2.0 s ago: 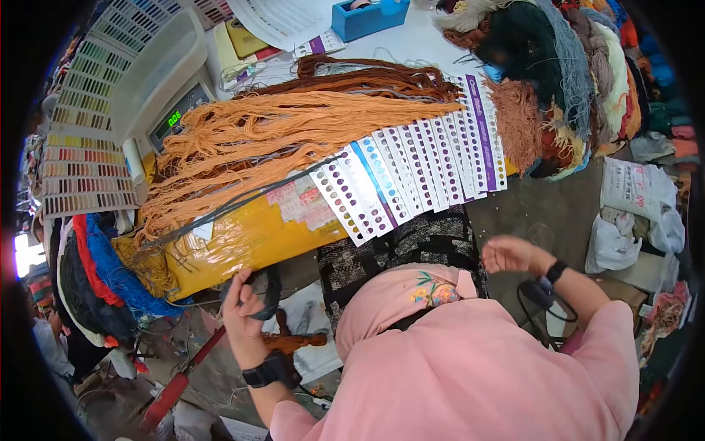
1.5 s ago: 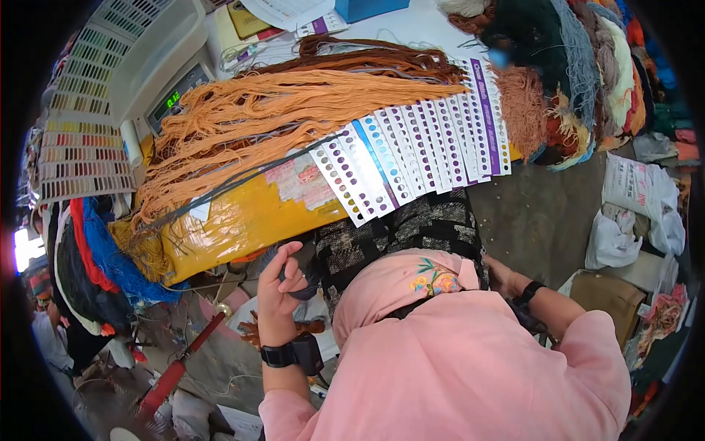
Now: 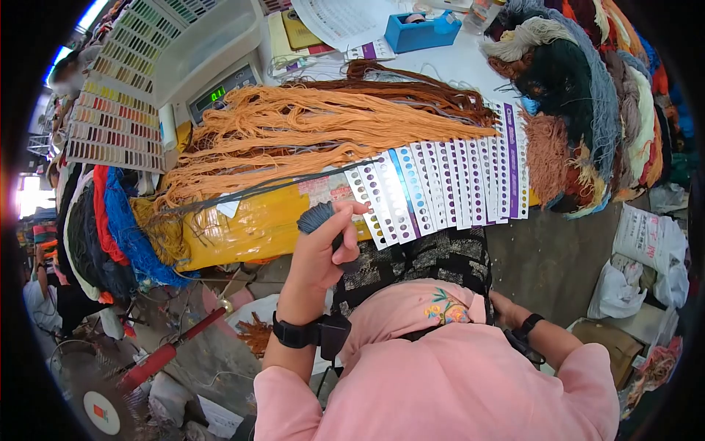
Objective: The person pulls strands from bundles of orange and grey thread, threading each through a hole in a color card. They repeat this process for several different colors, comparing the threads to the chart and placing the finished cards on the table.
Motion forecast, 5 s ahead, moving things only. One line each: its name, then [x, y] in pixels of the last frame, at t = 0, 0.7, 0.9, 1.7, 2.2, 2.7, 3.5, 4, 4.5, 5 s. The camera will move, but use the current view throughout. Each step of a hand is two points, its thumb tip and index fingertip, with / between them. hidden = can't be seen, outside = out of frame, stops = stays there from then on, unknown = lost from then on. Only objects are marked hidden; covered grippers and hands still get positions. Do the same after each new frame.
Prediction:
dark grey thread bundle: [324, 224] [335, 220] [361, 224] [359, 207] [334, 226] [363, 195] [369, 173] [246, 223] [373, 198] [370, 210]
grey thread strand: hidden hidden hidden [396, 185] [422, 178] [435, 141] [445, 129] [295, 182] [289, 178] [289, 178]
left hand: [344, 210]/[359, 209] [346, 198]/[370, 199] [328, 187]/[386, 182] [371, 179]/[393, 166] [279, 191]/[287, 194] [378, 156]/[379, 160] [384, 144]/[388, 142] [200, 161]/[202, 163] [354, 166]/[394, 168] [382, 188]/[401, 179]
right hand: [481, 293]/[471, 298] [488, 291]/[482, 296] [509, 240]/[513, 245] [417, 181]/[410, 187] [497, 115]/[497, 117] [450, 134]/[451, 135] [423, 161]/[418, 150] [410, 171]/[413, 144] [399, 192]/[396, 194] [416, 193]/[406, 200]

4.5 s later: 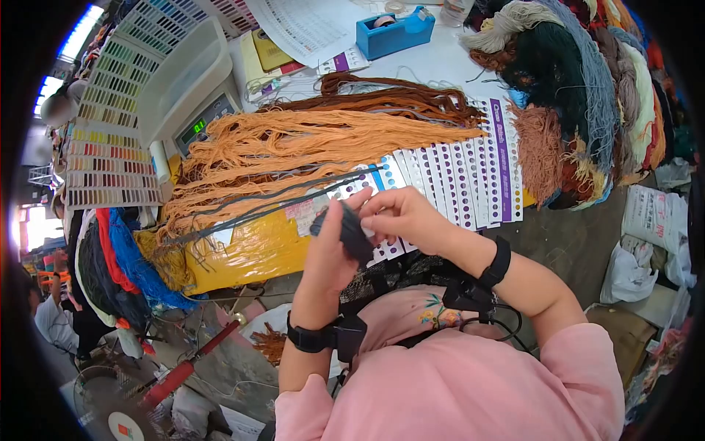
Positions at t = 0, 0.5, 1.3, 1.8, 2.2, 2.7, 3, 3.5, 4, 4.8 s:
dark grey thread bundle: [346, 228] [340, 243] [341, 252] [297, 265] [327, 231] [375, 176] [371, 179] [325, 215] [333, 226] [345, 239]
grey thread strand: hidden [370, 223] [363, 218] [412, 211] [425, 115] [451, 136] [442, 138] [362, 170] [292, 192] [292, 192]
left hand: [323, 200]/[366, 194] [349, 221]/[371, 207] [345, 227]/[374, 207] [236, 257]/[233, 258] [321, 189]/[328, 183] [402, 166]/[404, 175] [392, 161]/[393, 164] [322, 162]/[322, 167] [318, 193]/[351, 191] [340, 211]/[369, 198]
right hand: [371, 219]/[369, 221] [384, 223]/[375, 230] [370, 233]/[366, 237] [507, 144]/[503, 142] [472, 112]/[468, 114] [415, 180]/[413, 159] [416, 177]/[415, 161] [409, 178]/[411, 157] [398, 185]/[398, 179] [389, 210]/[381, 217]

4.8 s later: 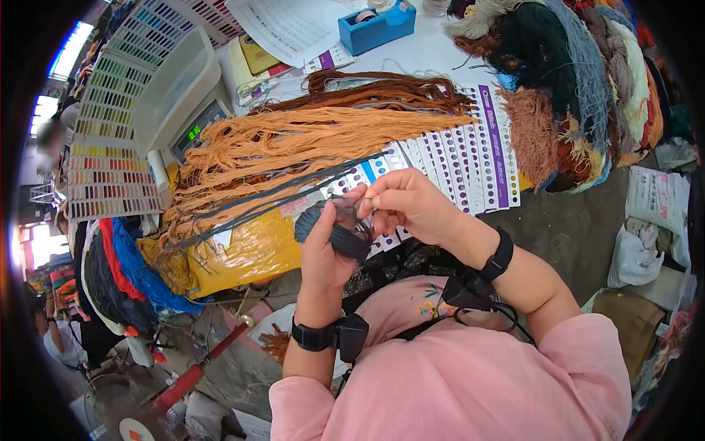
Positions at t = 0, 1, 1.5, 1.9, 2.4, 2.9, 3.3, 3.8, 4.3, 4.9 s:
dark grey thread bundle: [334, 230] [277, 277] [375, 173] [376, 160] [385, 184] [231, 262] [351, 216] [343, 233] stops
grey thread strand: [362, 209] [431, 167] [468, 111] [462, 113] [463, 118] [301, 187] [294, 194] [294, 194] hidden hidden
left hand: [327, 203]/[355, 189] [212, 287]/[212, 284] [399, 151]/[401, 154] [402, 149]/[404, 155] [403, 153]/[407, 144] [188, 202]/[197, 199] [322, 180]/[376, 179] [342, 202]/[372, 192] [346, 205]/[370, 195] [348, 201]/[363, 192]
right hand: [373, 198]/[366, 206] [576, 85]/[573, 88] [418, 143]/[422, 143] [415, 164]/[416, 145] [422, 151]/[417, 143] [408, 166]/[408, 141] [372, 204]/[369, 210] [385, 198]/[374, 207] [375, 215]/[373, 223] [378, 207]/[374, 212]

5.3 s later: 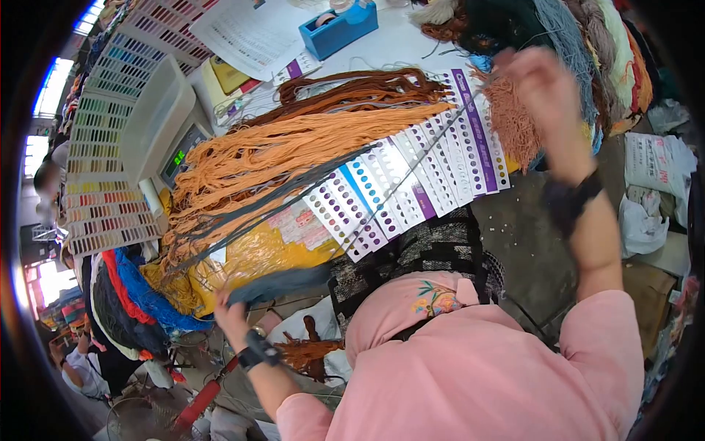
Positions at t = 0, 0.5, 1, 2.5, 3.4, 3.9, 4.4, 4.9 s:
dark grey thread bundle: [275, 284] [362, 173] [359, 154] [269, 251] [327, 227] [270, 279] [373, 152] [373, 143]
grey thread strand: [419, 161] [477, 102] [457, 105] [299, 180] hidden hidden hidden hidden
grey thread strand: hidden hidden hidden hidden [355, 198] [438, 152] [466, 108] [460, 110]
left hand: [220, 283]/[216, 278] [382, 148]/[385, 148] [389, 142]/[392, 147] [247, 206]/[265, 200] [332, 198]/[346, 190] [204, 267]/[202, 264] [402, 143]/[403, 149] [401, 129]/[402, 132]
right hand: [551, 62]/[545, 66] [411, 131]/[415, 132] [402, 149]/[399, 129] [397, 152]/[396, 130] [367, 193]/[363, 199] [590, 47]/[587, 41] [418, 133]/[419, 130] [415, 142]/[411, 125]

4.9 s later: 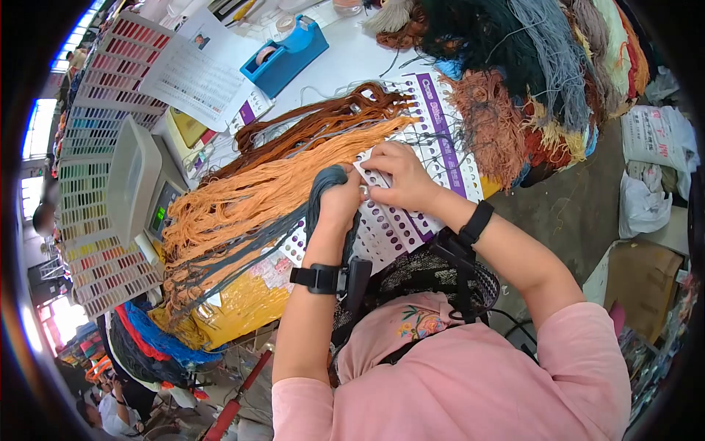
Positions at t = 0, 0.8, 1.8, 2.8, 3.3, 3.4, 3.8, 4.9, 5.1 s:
dark grey thread bundle: [333, 191] [237, 301] [290, 295] [308, 249] [339, 184] [342, 181] [337, 219] [306, 281] [304, 288]
grey thread strand: [424, 139] [273, 227] hidden hidden hidden hidden hidden hidden hidden
grey thread strand: hidden hidden [308, 269] [406, 108] [428, 125] [430, 126] [417, 137] hidden hidden
left hand: [359, 170]/[362, 172] [177, 262]/[184, 263] [270, 265]/[306, 245] [303, 204]/[312, 197] [369, 170]/[373, 175] [370, 167]/[374, 170] [340, 170]/[348, 157] [274, 251]/[327, 229] [284, 257]/[325, 238]
right hand: [375, 186]/[369, 168] [368, 190]/[361, 162] [317, 264]/[313, 272] [403, 122]/[405, 123] [385, 185]/[383, 164] [388, 186]/[382, 165] [389, 169]/[383, 163] [325, 263]/[324, 267] [331, 256]/[331, 266]

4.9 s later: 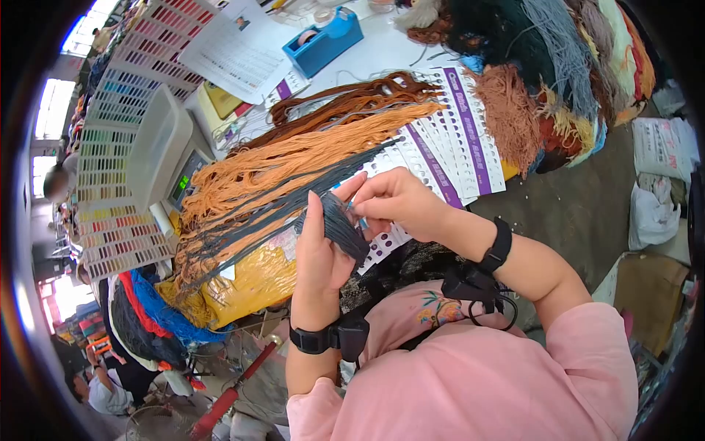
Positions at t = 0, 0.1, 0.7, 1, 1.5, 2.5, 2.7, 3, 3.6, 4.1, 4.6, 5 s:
dark grey thread bundle: [339, 226] [336, 234] [328, 232] [283, 288] [389, 161] [399, 169] [379, 181] [242, 272] [345, 228] [341, 237] [345, 235] [331, 255]
grey thread strand: [352, 207] [353, 212] [361, 210] [445, 145] [444, 91] [462, 104] [411, 130] [301, 191] hidden hidden hidden hidden
grey thread strand: hidden hidden hidden hidden hidden hidden hidden hidden hidden [357, 204] [363, 202] [378, 206]
left hand: [312, 191]/[364, 179] [322, 198]/[361, 187] [330, 198]/[336, 197] [217, 285]/[216, 287] [410, 137]/[411, 138] [415, 133]/[418, 128] [385, 129]/[385, 141] [182, 221]/[188, 215] [314, 193]/[368, 179] [322, 198]/[360, 188] [318, 197]/[365, 186] [280, 214]/[299, 207]
right hand: [360, 209]/[358, 214] [366, 203]/[366, 211] [375, 204]/[372, 210] [582, 47]/[573, 37] [435, 118]/[436, 117] [439, 137]/[430, 127] [429, 149]/[425, 123] [423, 151]/[421, 119] [361, 212]/[358, 216] [366, 228]/[358, 230] [358, 221]/[356, 227] [415, 164]/[411, 167]

